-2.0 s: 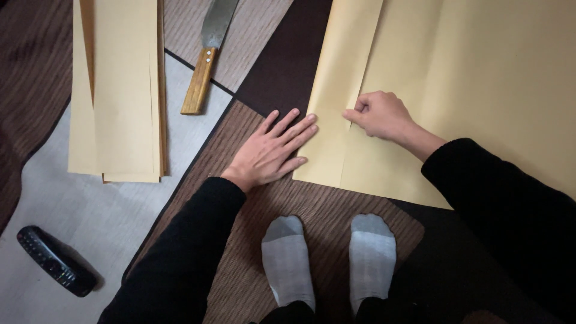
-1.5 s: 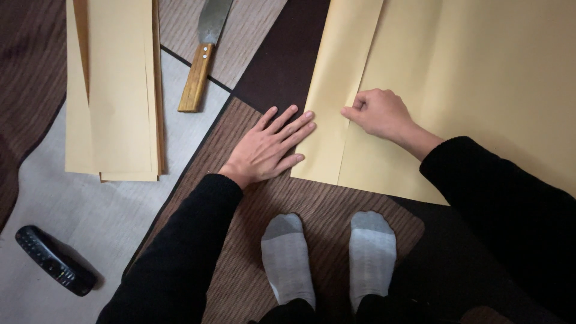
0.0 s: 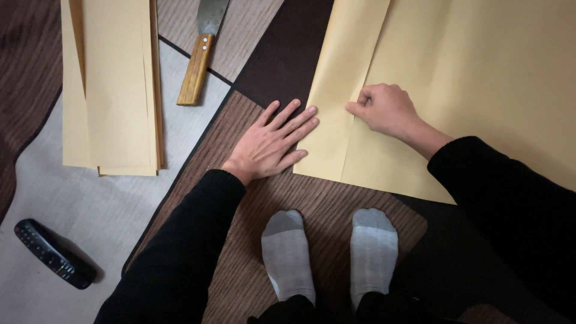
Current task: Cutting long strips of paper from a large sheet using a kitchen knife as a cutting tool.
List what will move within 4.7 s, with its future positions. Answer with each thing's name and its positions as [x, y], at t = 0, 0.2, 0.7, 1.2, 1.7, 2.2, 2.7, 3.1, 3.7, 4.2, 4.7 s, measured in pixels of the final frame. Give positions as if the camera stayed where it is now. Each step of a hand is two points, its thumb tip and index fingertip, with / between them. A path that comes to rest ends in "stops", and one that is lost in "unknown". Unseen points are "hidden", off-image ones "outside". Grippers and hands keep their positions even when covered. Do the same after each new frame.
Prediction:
large yellow paper sheet: [450, 74] [449, 74] [455, 62] [458, 49] [452, 49] [453, 48] [455, 51] [451, 44] [445, 51] [444, 54] [454, 53]
left hand: [305, 152]/[317, 118] [305, 152]/[317, 118] [303, 153]/[312, 119] [300, 155]/[306, 123] [300, 153]/[308, 120] [300, 154]/[308, 121] [293, 147]/[303, 115] [292, 150]/[302, 118] [293, 139]/[306, 111] [285, 202]/[293, 171] [277, 204]/[288, 181]
right hand: [351, 107]/[364, 114] [351, 108]/[363, 114] [350, 107]/[360, 112] [309, 139]/[302, 116] [311, 112]/[301, 93] [311, 128]/[301, 103] [316, 80]/[305, 58] [305, 121]/[297, 100] [311, 95]/[299, 71] [310, 95]/[298, 73] [309, 106]/[296, 82]

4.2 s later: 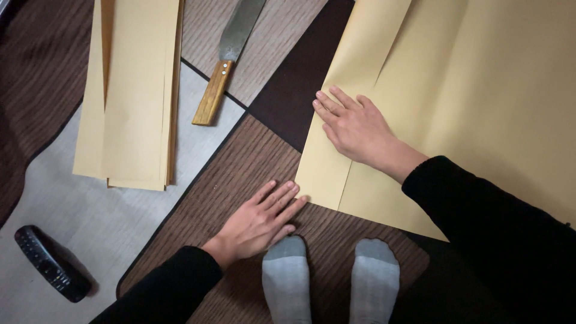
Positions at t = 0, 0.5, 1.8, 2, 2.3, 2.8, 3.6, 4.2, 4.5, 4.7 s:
large yellow paper sheet: [457, 101] [466, 100] [455, 79] [462, 81] [462, 78] [446, 68] [444, 52] [438, 44] [438, 48] [442, 46]
left hand: [294, 228]/[304, 197] [287, 229]/[299, 207] [306, 163]/[317, 131] [305, 162]/[317, 130] [305, 160]/[317, 128] [300, 158]/[310, 126] [324, 72]/[334, 36] stops
right hand: [326, 125]/[316, 104] [324, 135]/[313, 112] [323, 113]/[316, 90] [319, 132]/[310, 110] [333, 86]/[323, 65] [338, 38]/[336, 19] [333, 42]/[330, 17] [345, 1]/outside outside [335, 6]/outside

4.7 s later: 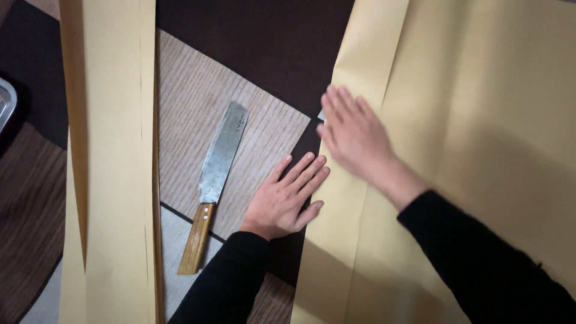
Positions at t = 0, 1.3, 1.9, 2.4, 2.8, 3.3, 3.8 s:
large yellow paper sheet: [452, 178] [453, 156] [451, 150] [449, 143] [445, 134] [435, 133] [443, 152]
left hand: [320, 204]/[326, 167] [320, 198]/[325, 160] [320, 199]/[325, 161] [320, 195]/[325, 159] [319, 191]/[324, 155] [316, 189]/[322, 153] [316, 199]/[320, 164]
right hand: [320, 127]/[323, 97] [326, 57]/[336, 27] [318, 73]/[334, 38] [326, 28]/outside [328, 1]/outside [320, 9]/outside [300, 107]/[322, 76]

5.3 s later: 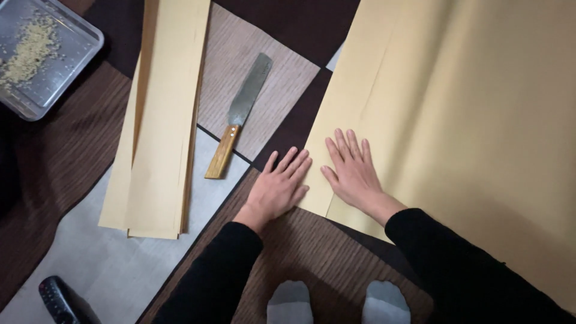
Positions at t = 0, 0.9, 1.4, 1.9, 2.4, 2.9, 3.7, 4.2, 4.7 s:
kitchen knife with wooden handle: [239, 115] [239, 114] [256, 211] [288, 264] [278, 260] [272, 255] [269, 258] [269, 255] [269, 248]
left hand: [306, 189]/[309, 159] [238, 156]/[224, 119] [257, 237]/[244, 224] [277, 291]/[268, 270] [273, 283]/[261, 268] [270, 279]/[256, 264] [266, 282]/[253, 267] [266, 279]/[253, 264] [266, 271]/[254, 257]
right hand: [323, 166]/[328, 139] [327, 167]/[329, 141] [328, 165]/[330, 142] [327, 170]/[334, 139] [325, 175]/[330, 143] stops

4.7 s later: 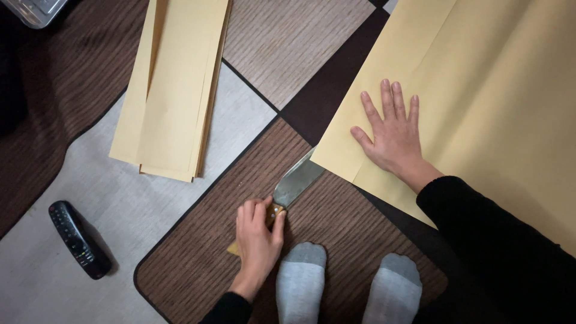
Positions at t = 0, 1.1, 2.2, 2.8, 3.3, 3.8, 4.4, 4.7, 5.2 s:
kitchen knife with wooden handle: [285, 193] [284, 195] [291, 174] [292, 181] [296, 172] [300, 159] [304, 147] [305, 147] [300, 155]
left hand: [283, 214]/[271, 199] [280, 217]/[269, 201] [289, 196]/[278, 181] [288, 203]/[276, 188] [292, 194]/[282, 179] [295, 182]/[284, 167] [299, 171]/[288, 155] [299, 170]/[289, 154] [330, 191]/[333, 175]
right hand: [355, 129]/[368, 93] [349, 142]/[361, 106] [347, 143]/[363, 107] [345, 155]/[361, 117] [344, 155]/[360, 119] [343, 157]/[360, 120] [343, 157]/[359, 120] [343, 159]/[358, 122] [350, 134]/[355, 105]

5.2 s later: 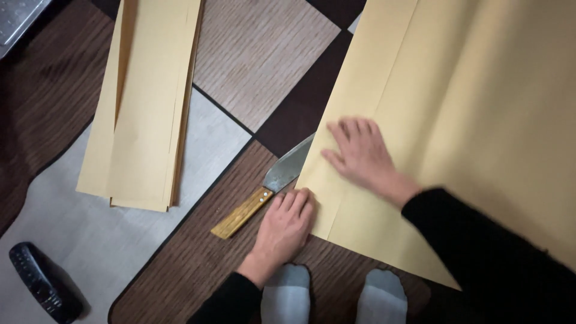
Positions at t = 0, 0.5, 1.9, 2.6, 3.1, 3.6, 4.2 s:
kitchen knife with wooden handle: [277, 178] [277, 178] [279, 172] [282, 156] [285, 140] [286, 151] [290, 134]
left hand: [309, 213]/[311, 196] [309, 212]/[306, 194] [274, 195]/[261, 180] [277, 177]/[263, 163] [279, 162]/[266, 148] [282, 174]/[270, 161] [286, 157]/[274, 143]
right hand: [326, 151]/[329, 122] [332, 95]/[344, 57] [340, 87]/[349, 54] [341, 86]/[350, 54] [340, 86]/[353, 52] [338, 91]/[349, 58] [336, 91]/[352, 56]

